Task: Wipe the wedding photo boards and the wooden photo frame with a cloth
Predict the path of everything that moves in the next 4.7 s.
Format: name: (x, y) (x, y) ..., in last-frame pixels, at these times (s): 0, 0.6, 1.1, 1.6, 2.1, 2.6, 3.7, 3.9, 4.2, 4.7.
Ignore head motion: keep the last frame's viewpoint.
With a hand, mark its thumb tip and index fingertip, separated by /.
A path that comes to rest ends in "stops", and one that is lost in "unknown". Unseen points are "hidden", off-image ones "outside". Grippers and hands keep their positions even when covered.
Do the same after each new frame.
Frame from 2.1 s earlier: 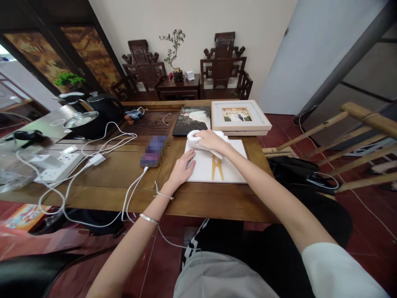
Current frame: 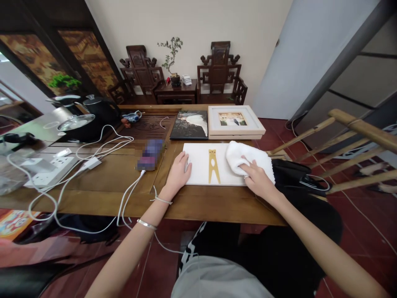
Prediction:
white cleaning cloth: (249, 161) (242, 159) (247, 151) (258, 162) (265, 168) (246, 166) (240, 167) (223, 159) stops
white wedding photo board: (215, 164) (213, 162) (218, 144) (222, 176) (208, 180) (187, 170) (183, 172) (186, 170) (184, 154) (184, 127)
left hand: (190, 164)/(190, 156) (170, 145)/(176, 138) (188, 158)/(187, 138) (196, 194)/(200, 188) (188, 203)/(189, 192) (171, 194)/(167, 176) (169, 196)/(162, 178) (173, 193)/(168, 177) (175, 175)/(171, 165) (185, 149)/(184, 139)
right hand: (249, 178)/(232, 166) (245, 181)/(232, 171) (237, 171)/(239, 168) unknown

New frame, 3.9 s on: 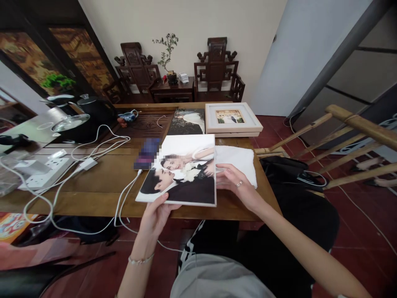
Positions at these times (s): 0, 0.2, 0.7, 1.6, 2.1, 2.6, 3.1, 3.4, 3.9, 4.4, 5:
white wedding photo board: (183, 170) (181, 154) (179, 126) (180, 107) (181, 105) (180, 114) (180, 124) (183, 124) (185, 124) stops
dark wedding photo board: (187, 122) (187, 122) (183, 125) (181, 128) (167, 128) (162, 153) (171, 172) (172, 173) (174, 173) (175, 173) (177, 172)
left hand: (169, 193)/(164, 177) (171, 175)/(167, 165) (181, 148)/(180, 138) (179, 127)/(177, 126) (162, 137)/(161, 134) (155, 176)/(152, 173) (163, 201)/(159, 199) (165, 202)/(159, 199) (165, 203)/(160, 202) stops
right hand: (223, 172)/(215, 167) (224, 160)/(221, 153) (200, 132)/(196, 127) (203, 114)/(201, 109) (206, 109)/(205, 103) (199, 113)/(198, 109) (196, 123)/(196, 119) (197, 122)/(196, 121) (193, 127)/(192, 125) (193, 124)/(192, 120) (250, 155)/(250, 160)

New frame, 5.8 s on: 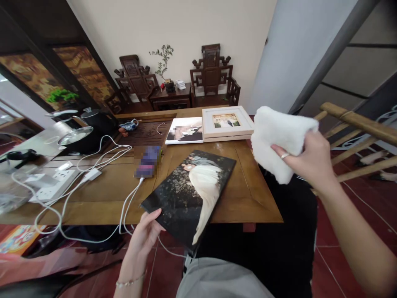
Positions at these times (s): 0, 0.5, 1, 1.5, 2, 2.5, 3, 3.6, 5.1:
white cleaning cloth: (280, 142) (234, 177) (239, 159) (237, 179) (234, 156) (239, 175) (234, 159) (240, 183) (230, 148)
dark wedding photo board: (194, 195) (205, 185) (209, 177) (212, 170) stops
left hand: (164, 211)/(163, 210) (178, 183)/(177, 182) unknown
right hand: (272, 145)/(276, 139) (241, 196)/(233, 202) (242, 172)/(229, 168) (246, 198)/(235, 202) (238, 168)/(226, 164) (246, 191)/(233, 190) (238, 165)/(231, 162) (252, 199)/(239, 198) (236, 155)/(225, 152)

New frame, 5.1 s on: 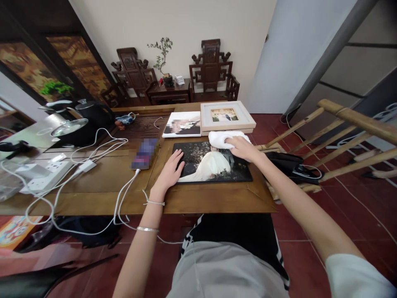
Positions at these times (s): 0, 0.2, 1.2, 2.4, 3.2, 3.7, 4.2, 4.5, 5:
white cleaning cloth: (228, 139) (230, 139) (228, 145) (214, 172) (207, 148) (222, 169) (201, 155) (208, 174) (226, 146)
left hand: (184, 162)/(185, 153) (184, 162)/(185, 153) (184, 162)/(186, 153) (183, 162)/(185, 153) (181, 161)/(184, 152) (181, 162)/(185, 153) (177, 156)/(179, 145) (181, 159)/(181, 148) (185, 163)/(188, 154)
right hand: (234, 148)/(223, 146) (233, 148)/(222, 145) (230, 158)/(217, 155) (217, 192)/(203, 190) (205, 159)/(195, 156) (226, 188)/(211, 181) (200, 168)/(189, 167) (218, 193)/(202, 197) (222, 157)/(213, 152)

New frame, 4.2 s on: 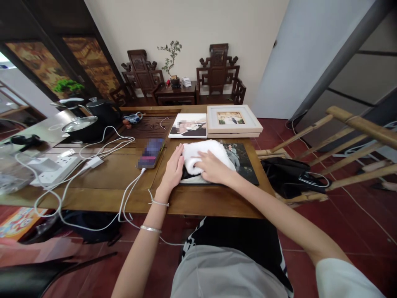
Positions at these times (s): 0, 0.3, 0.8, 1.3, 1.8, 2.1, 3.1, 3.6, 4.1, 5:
white cleaning cloth: (207, 157) (213, 177) (232, 149) (205, 145) (247, 173) (245, 174) (244, 174) (234, 143) (245, 186) (237, 166)
left hand: (183, 156)/(185, 146) (187, 160)/(187, 149) (191, 164)/(193, 155) stops
right hand: (206, 170)/(194, 168) (224, 196)/(207, 199) (228, 160)/(218, 154) (203, 151)/(195, 150) (255, 196)/(243, 197) (251, 196)/(241, 195) (253, 201)/(243, 199) (233, 151)/(227, 150) (252, 210)/(241, 211) (238, 185)/(227, 181)

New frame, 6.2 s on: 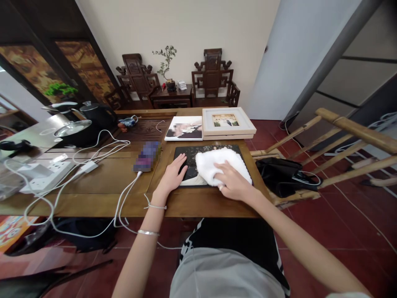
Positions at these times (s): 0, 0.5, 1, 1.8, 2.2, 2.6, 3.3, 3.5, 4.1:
white cleaning cloth: (222, 166) (217, 159) (212, 156) (218, 153) (213, 169) (244, 168) (201, 173) (217, 175) (203, 150)
left hand: (187, 166)/(189, 157) (187, 166)/(188, 157) (187, 166)/(189, 157) (187, 166)/(189, 157) (185, 166)/(190, 157) (185, 166)/(190, 158) (175, 157)/(179, 148) (188, 164)/(189, 155) (188, 167)/(190, 159)
right hand: (221, 184)/(211, 180) (215, 173)/(206, 170) (209, 170)/(202, 167) (213, 164)/(206, 161) (211, 186)/(202, 182) (243, 182)/(235, 181) (198, 192)/(189, 189) (220, 195)/(211, 193) (199, 153)/(192, 152)

